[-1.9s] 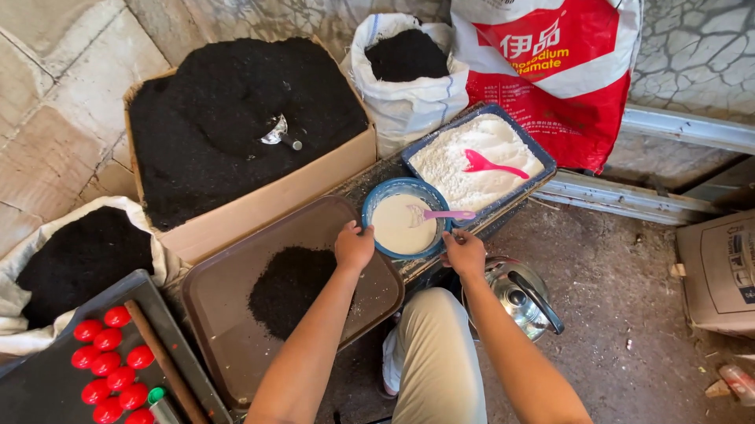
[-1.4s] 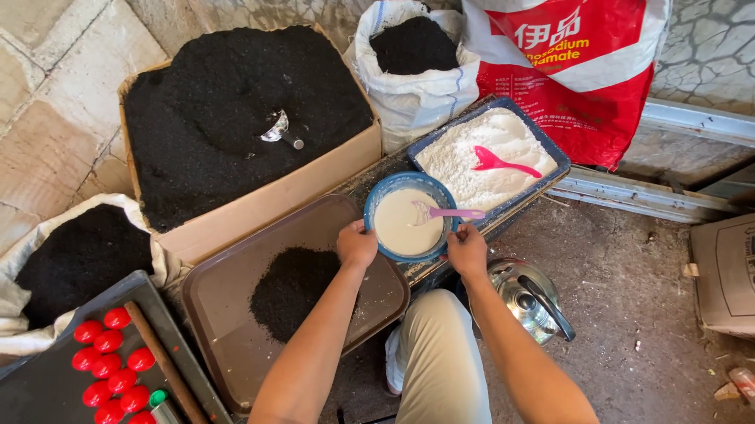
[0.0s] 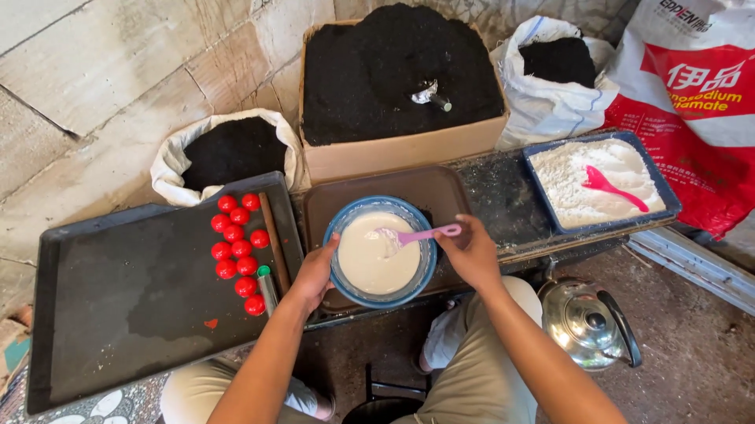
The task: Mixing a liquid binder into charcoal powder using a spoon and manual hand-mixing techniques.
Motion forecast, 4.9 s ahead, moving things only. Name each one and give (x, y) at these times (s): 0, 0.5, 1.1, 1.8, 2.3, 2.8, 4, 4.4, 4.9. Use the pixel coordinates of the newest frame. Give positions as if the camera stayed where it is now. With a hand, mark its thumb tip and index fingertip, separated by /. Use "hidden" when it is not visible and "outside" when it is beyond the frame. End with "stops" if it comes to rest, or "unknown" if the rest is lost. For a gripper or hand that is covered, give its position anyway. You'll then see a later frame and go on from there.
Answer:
blue plastic bowl: (379, 252) (388, 222) (399, 198) (386, 207) (388, 222) (396, 226) (389, 224) (393, 224) (397, 225)
light pink plastic spoon: (410, 238) (411, 222) (421, 188) (435, 183) (420, 201) (431, 217) (408, 238) (402, 237) (398, 231)
left hand: (340, 232)/(347, 251) (355, 200)/(358, 219) (359, 173)/(369, 196) (349, 185)/(356, 207) (354, 197)/(360, 219) (355, 203)/(363, 225) (348, 202)/(355, 228) (354, 201)/(360, 229) (359, 201)/(363, 231)
right hand: (436, 234)/(459, 220) (424, 231)/(429, 223) (437, 193)/(433, 185) (457, 184)/(464, 184) (442, 200)/(450, 207) (443, 215)/(452, 227) (416, 239)/(408, 240) (412, 241)/(405, 241) (404, 238)/(398, 237)

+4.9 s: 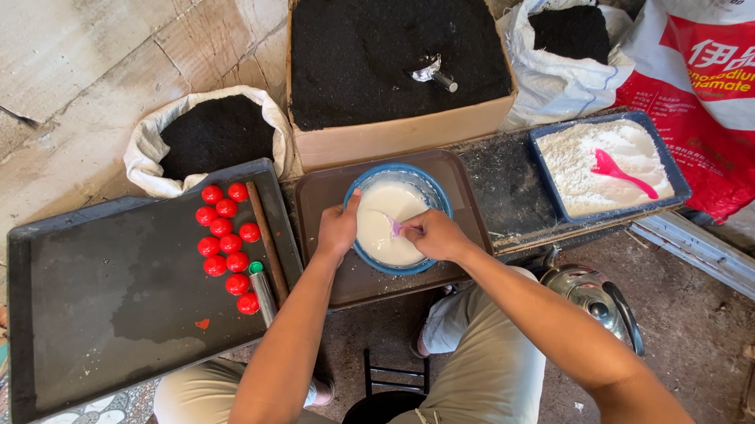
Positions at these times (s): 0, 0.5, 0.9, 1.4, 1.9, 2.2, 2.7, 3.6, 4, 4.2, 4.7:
blue plastic bowl: (398, 219) (394, 208) (386, 199) (370, 194) (360, 181) (353, 179) (353, 180) (370, 171) (374, 177) (376, 183) (380, 191)
light pink plastic spoon: (399, 227) (395, 215) (415, 205) (426, 216) (440, 212) (441, 213) (445, 215) (421, 184) (410, 161) (415, 169) (420, 194)
left hand: (357, 194)/(361, 226) (352, 186)/(359, 213) (341, 183)/(350, 208) (324, 179)/(330, 209) (314, 168)/(318, 203) (307, 165)/(310, 201) (309, 165)/(310, 200) (327, 156)/(329, 190) (335, 156)/(331, 193) (336, 162)/(332, 198) (343, 167)/(341, 201)
right hand: (406, 234)/(399, 232) (409, 221)/(399, 219) (432, 212)/(421, 205) (439, 226)/(430, 215) (454, 222)/(448, 211) (455, 224)/(449, 213) (458, 224)/(454, 219) (448, 197)/(439, 195) (432, 170)/(430, 172) (429, 175)/(434, 183) (434, 201)/(437, 212)

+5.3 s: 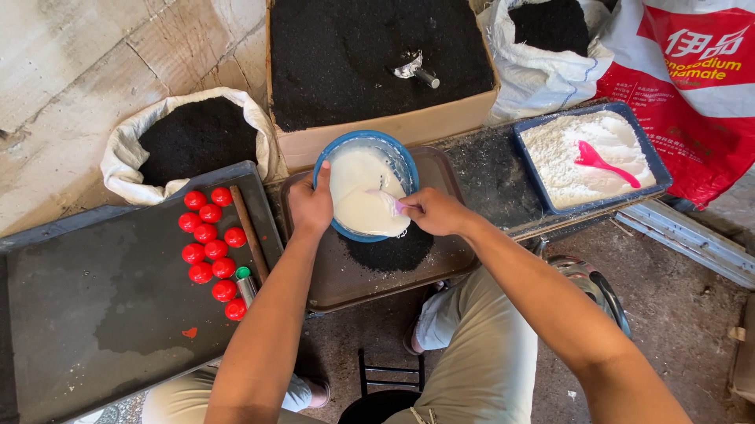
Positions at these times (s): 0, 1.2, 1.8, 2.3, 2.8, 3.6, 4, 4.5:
blue plastic bowl: (366, 186) (368, 178) (356, 175) (355, 168) (352, 166) (357, 164) (360, 173) (363, 181)
light pink plastic spoon: (396, 205) (392, 202) (409, 184) (430, 187) (429, 192) (404, 164) (395, 166) (401, 185)
left hand: (324, 164)/(323, 199) (327, 157)/(321, 196) (315, 157)/(313, 193) (311, 152)/(320, 181) (310, 146)/(318, 181) (316, 146)/(328, 162) (319, 146)/(330, 154) (324, 158)/(330, 187)
right hand: (411, 211)/(401, 209) (404, 208)/(392, 203) (420, 190)/(409, 181) (446, 194)/(435, 185) (446, 199)/(440, 195) (429, 174)/(417, 166) (418, 175)/(404, 160) (414, 191)/(410, 196)

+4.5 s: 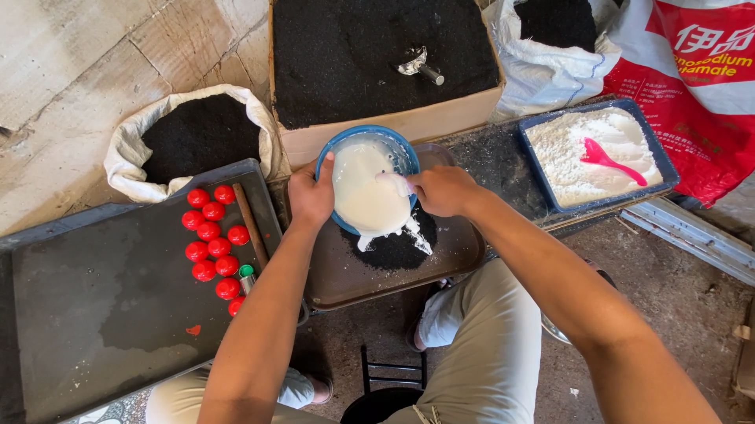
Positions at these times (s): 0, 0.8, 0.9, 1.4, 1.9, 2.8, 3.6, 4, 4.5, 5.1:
blue plastic bowl: (367, 180) (367, 174) (369, 174) (361, 160) (363, 164) (368, 161) (364, 162) stops
light pink plastic spoon: (405, 185) (397, 197) (397, 199) (408, 187) (422, 170) (415, 118) (407, 120) (399, 141) (396, 165) (416, 183)
left hand: (327, 157)/(333, 186) (321, 148)/(322, 185) (326, 147)/(327, 183) (312, 142)/(314, 182) (313, 143)/(316, 181) (320, 135)/(329, 170) (318, 137)/(319, 169) (316, 142)/(322, 173) stops
right hand: (418, 191)/(414, 195) (409, 203)/(397, 197) (406, 205)/(394, 197) (418, 198)/(405, 186) (436, 180)/(421, 160) (457, 134)/(432, 115) (449, 137)/(426, 120) (437, 154)/(412, 135) (427, 176)/(406, 162) (457, 193)/(438, 182)

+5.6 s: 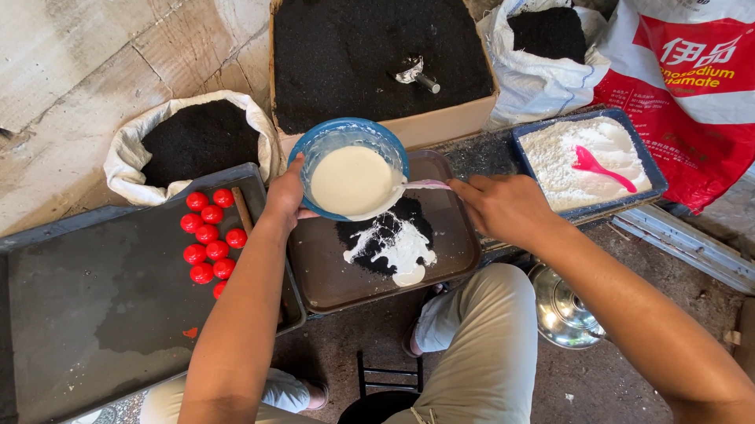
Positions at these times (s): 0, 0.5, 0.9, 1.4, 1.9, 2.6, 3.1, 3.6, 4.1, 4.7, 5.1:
blue plastic bowl: (349, 168) (347, 165) (348, 163) (355, 167) (363, 175) (380, 188) (434, 200) (503, 181) (508, 181) (501, 188) (503, 190)
light pink plastic spoon: (429, 185) (439, 184) (421, 208) (409, 210) (406, 155) (430, 178) (477, 203) (543, 194) (539, 197) (530, 204) (530, 204)
left hand: (302, 150)/(312, 179) (299, 149)/(307, 176) (300, 151)/(307, 177) (308, 153)/(315, 179) (319, 158)/(325, 185) (335, 169)/(343, 195) (394, 171)/(393, 199) (469, 154)/(453, 167) (466, 165)/(463, 163) (460, 173)/(453, 169) (403, 197)/(395, 186)
right hand: (467, 195)/(449, 182) (462, 195)/(453, 186) (444, 220)/(435, 210) (427, 217)/(414, 205) (422, 165)/(417, 161) (458, 170)/(459, 160) (491, 222)/(488, 219) (551, 207)/(549, 212) (548, 208)/(543, 214) (533, 220)/(530, 225) (475, 252)/(476, 245)

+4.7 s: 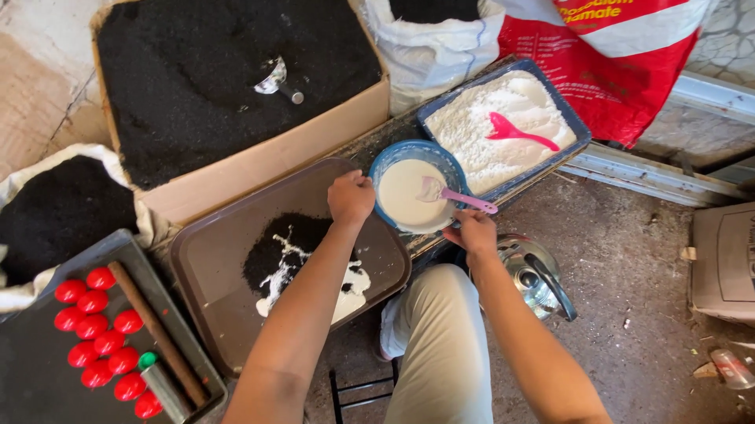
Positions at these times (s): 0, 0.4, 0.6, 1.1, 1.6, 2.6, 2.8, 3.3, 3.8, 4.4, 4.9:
small pile of charcoal powder: (293, 258) (293, 258) (293, 258) (293, 258) (292, 272) (301, 264) (305, 262) (301, 266) (298, 267) (310, 265) (308, 268)
left hand: (367, 182)/(361, 176) (289, 246)/(280, 231) (281, 288)/(254, 269) (313, 304)/(283, 264) (308, 327)/(286, 281) (307, 290)/(302, 255) (295, 289)/(281, 255) (279, 270)/(264, 255) (312, 292)/(302, 265) (319, 330)/(321, 301) (322, 316)/(323, 297)
right hand: (458, 212)/(458, 217) (397, 272)/(396, 264) (343, 294)/(335, 267) (312, 300)/(294, 254) (342, 308)/(318, 259) (330, 260)/(313, 238) (332, 260)/(333, 247) (304, 291)/(296, 236) (342, 269)/(324, 236) (365, 311)/(342, 276) (345, 276)/(330, 256)

